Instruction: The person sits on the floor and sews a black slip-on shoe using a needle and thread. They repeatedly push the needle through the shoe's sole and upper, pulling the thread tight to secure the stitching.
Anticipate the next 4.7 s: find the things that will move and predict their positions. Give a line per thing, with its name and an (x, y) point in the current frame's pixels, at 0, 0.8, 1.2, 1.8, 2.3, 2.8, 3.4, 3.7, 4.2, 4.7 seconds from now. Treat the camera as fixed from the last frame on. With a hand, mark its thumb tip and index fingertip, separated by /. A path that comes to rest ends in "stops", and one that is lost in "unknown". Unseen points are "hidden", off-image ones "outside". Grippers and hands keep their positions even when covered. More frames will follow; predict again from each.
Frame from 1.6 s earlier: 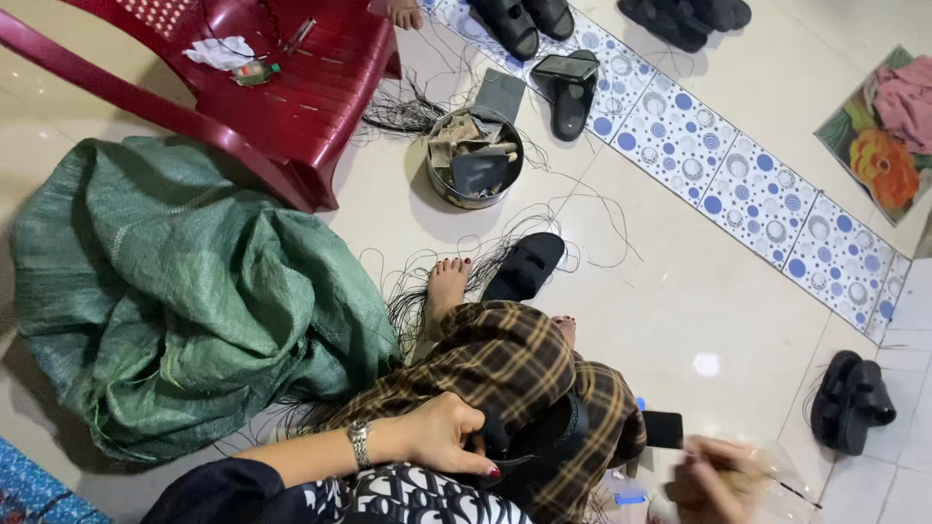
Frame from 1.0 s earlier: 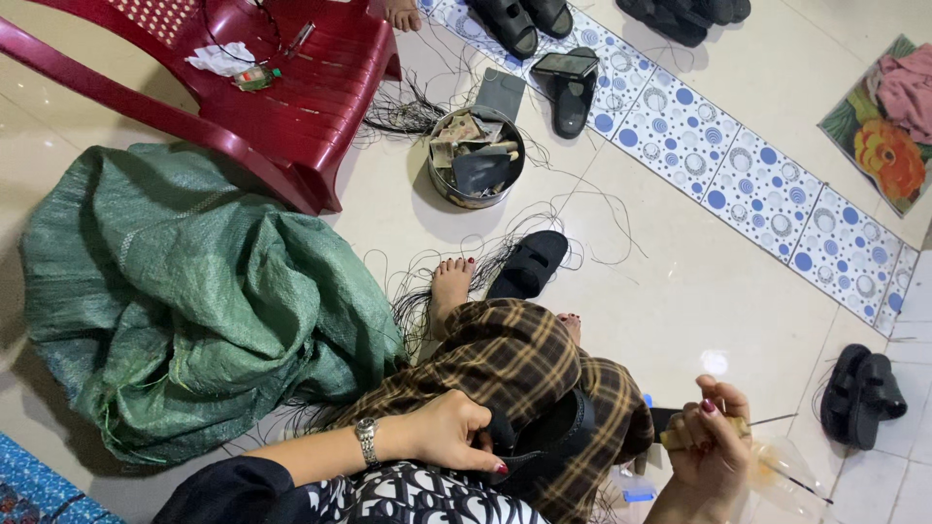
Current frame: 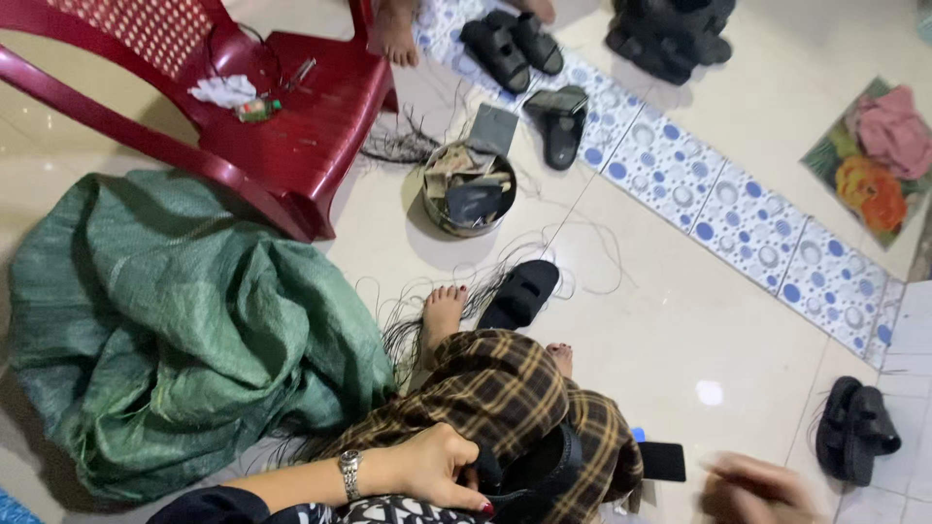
wooden-handled sewing awl: hidden hidden hidden (636, 494) outside (579, 521) (617, 517) outside (587, 521) outside
left hand: (485, 513)/(450, 484) (489, 507)/(457, 485) (484, 516)/(464, 496) (480, 511)/(455, 490) (417, 345)/(421, 319) (512, 441)/(511, 380) (519, 435)/(538, 391) outside/(461, 499) (525, 520)/(484, 496) (511, 507)/(502, 514)

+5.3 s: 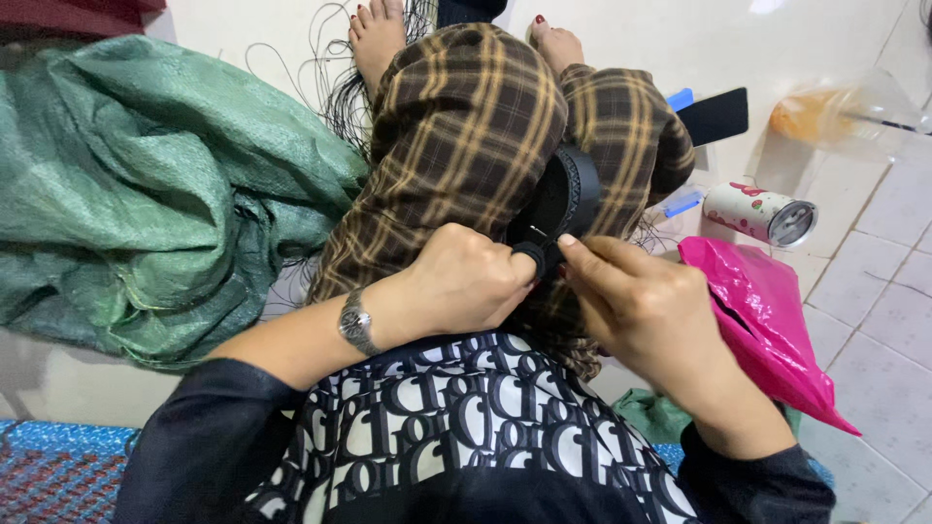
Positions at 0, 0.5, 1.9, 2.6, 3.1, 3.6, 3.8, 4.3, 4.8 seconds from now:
black slip-on sandal: (559, 215) (557, 231) (565, 229) (573, 229) (541, 233) (552, 238) (561, 227) (561, 235) (543, 235)
wooden-handled sewing awl: (571, 253) (573, 257) (633, 309) (658, 286) (888, 334) (603, 292) (623, 283) (622, 275) (620, 266)
black sewing thread: hidden (539, 248) (569, 283) (599, 272) (663, 266) (532, 269) (566, 252) (557, 285) hidden
left hand: (533, 286)/(506, 284) (511, 248)/(493, 270) (526, 272)/(539, 250) (527, 267)/(537, 240) (205, 63)/(220, 87) (513, 272)/(464, 264) (564, 237)/(545, 272) (554, 231)/(539, 270) unknown
right hand: (575, 282)/(564, 246) (578, 276)/(580, 257) (586, 312)/(588, 289) (608, 293)/(626, 313) (888, 326)/(825, 319) (560, 290)/(587, 255) (574, 265)/(584, 269) (547, 336)/(552, 336) (616, 299)/(585, 253)

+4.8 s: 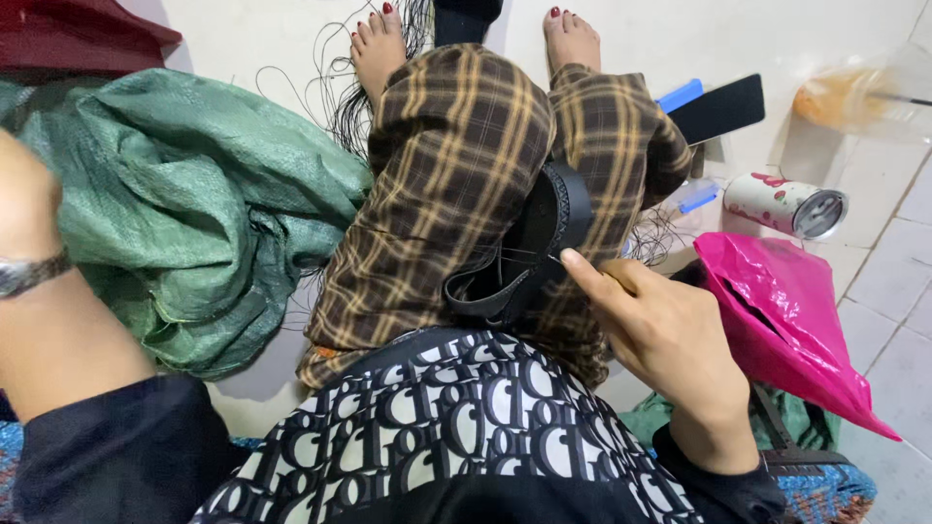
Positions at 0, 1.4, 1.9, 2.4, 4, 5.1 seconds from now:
black slip-on sandal: (530, 247) (551, 246) (547, 234) (554, 241) (542, 253) (537, 252)
wooden-handled sewing awl: (609, 277) (583, 285) (566, 262) (634, 323) (628, 300) (636, 291)
black sewing thread: hidden hidden (531, 252) (579, 289) (516, 273) (479, 243)
right hand: (608, 310)/(571, 265) (584, 313)/(572, 266) (574, 289)/(574, 266) (621, 338)/(608, 290) (601, 281)/(615, 261) (631, 322)/(604, 284)

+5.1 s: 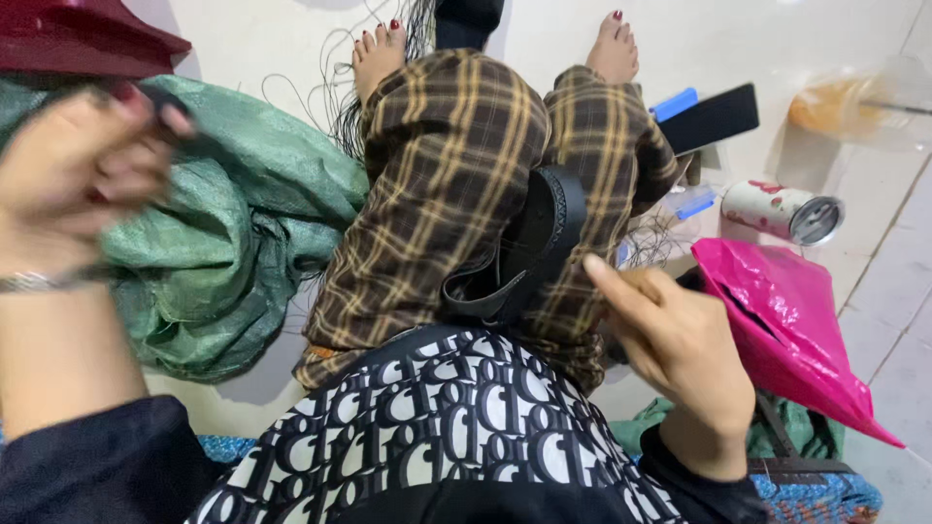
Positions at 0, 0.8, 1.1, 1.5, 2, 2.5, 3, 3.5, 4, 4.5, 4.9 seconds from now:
black slip-on sandal: (527, 250) (525, 241) (524, 250) (534, 243) (542, 235) (549, 236) (552, 231) (520, 245) (529, 246) (546, 231) (527, 246)
wooden-handled sewing awl: (623, 288) (608, 281) (570, 265) (566, 265) (559, 260) (639, 313) (669, 287) (855, 354) (597, 291) (628, 277) (562, 261)
black sewing thread: (473, 245) (502, 243) (503, 246) (519, 249) (533, 256) (562, 287) (599, 283) (637, 280) (519, 253) (568, 234) (540, 263)
left hand: (180, 138)/(169, 169) (576, 231)/(518, 183) (571, 228)/(523, 180) (499, 264)/(466, 267) (527, 279)/(517, 271) (532, 279)/(541, 236) (533, 270)/(538, 230) (309, 139)/(262, 129) (497, 260)/(464, 262) (556, 180)/(553, 211) (504, 306)/(473, 303)
right hand: (619, 320)/(590, 281) (598, 319)/(571, 252) (574, 295)/(559, 245) (575, 293)/(577, 266) (582, 295)/(570, 270) (577, 324)/(585, 312) (626, 310)/(625, 309) (850, 345)/(883, 341) (560, 294)/(573, 260) (577, 262)/(584, 268) (535, 243)/(569, 176)

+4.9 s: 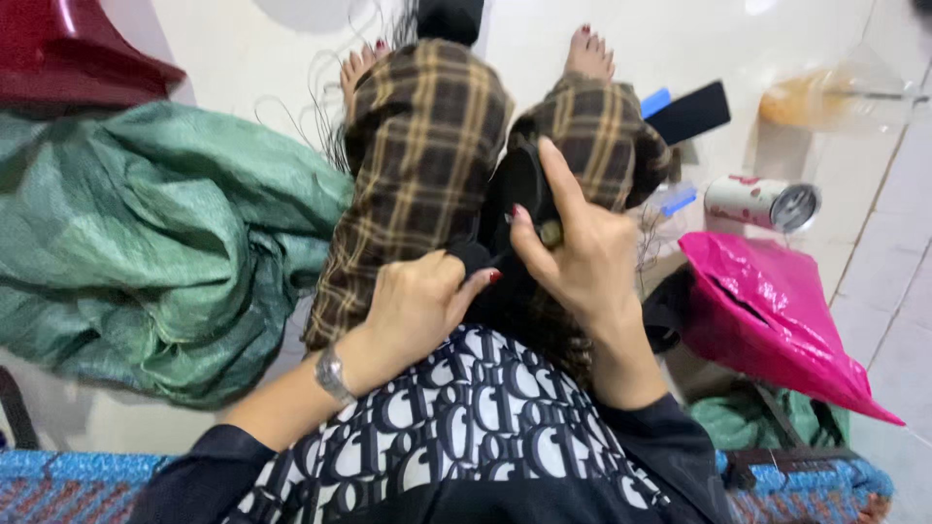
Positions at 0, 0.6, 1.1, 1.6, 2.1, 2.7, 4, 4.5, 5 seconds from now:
black slip-on sandal: (515, 221) (523, 194) (523, 194) (531, 197) (528, 194) (532, 193) (554, 198) (519, 207) (540, 198)
wooden-handled sewing awl: (549, 231) (578, 238) (599, 243) (590, 251) (550, 220) (561, 243) (647, 268) (851, 331) (600, 262)
black sewing thread: (528, 238) (488, 281) (466, 220) (498, 224) (494, 225) (513, 245) (585, 263) (611, 248) (538, 241)
left hand: (497, 283)/(466, 284) (431, 254)/(461, 266) (153, 92)/(97, 53) (561, 200)/(533, 151) (560, 206)/(525, 152) (489, 276)/(508, 261) (540, 246)/(532, 211) (223, 93)/(189, 99) (526, 232)/(492, 227)
right hand: (523, 217)/(550, 147) (538, 392)/(493, 371) (597, 265)/(556, 218) (577, 282)/(559, 219) (558, 251)/(550, 221) (568, 273)/(568, 249) (603, 283)/(601, 278) (839, 304)/(922, 319) (551, 268)/(575, 242)

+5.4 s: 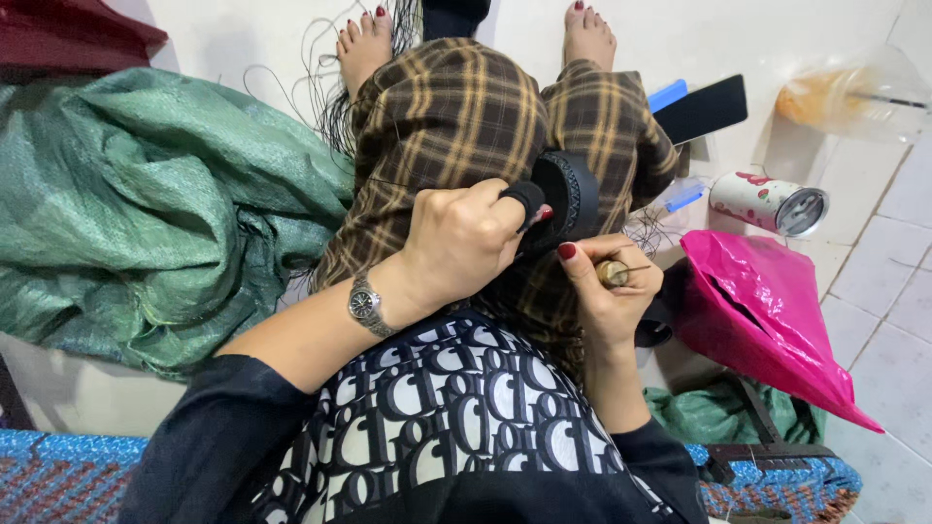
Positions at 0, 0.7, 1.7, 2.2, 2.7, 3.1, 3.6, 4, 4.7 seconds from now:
black slip-on sandal: (556, 210) (542, 216) (542, 216) (557, 216) (553, 212) (559, 216) (558, 220) (558, 219) (542, 225)
wooden-handled sewing awl: (615, 272) (610, 263) (603, 275) (590, 260) (574, 252) (669, 342) (657, 312) (667, 289) (783, 367)
black sewing thread: (556, 239) (476, 216) (489, 261) (528, 239) (546, 239) (600, 289) (581, 284) (598, 269) (616, 272)
left hand: (534, 219)/(501, 236) (147, 132)/(72, 133) (433, 282)/(404, 291) (508, 289)/(488, 262) (523, 269)/(534, 249) (533, 272)/(538, 253) (546, 258)/(550, 225) (547, 264)/(546, 232) (381, 181)/(368, 184)
right hand: (566, 254)/(574, 259) (611, 287)/(587, 246) (607, 305)/(647, 247) (601, 296)/(602, 263) (579, 275)/(581, 254) (677, 367)/(650, 300) (598, 321)/(602, 315) (619, 286)/(621, 286) (801, 336)/(812, 348)

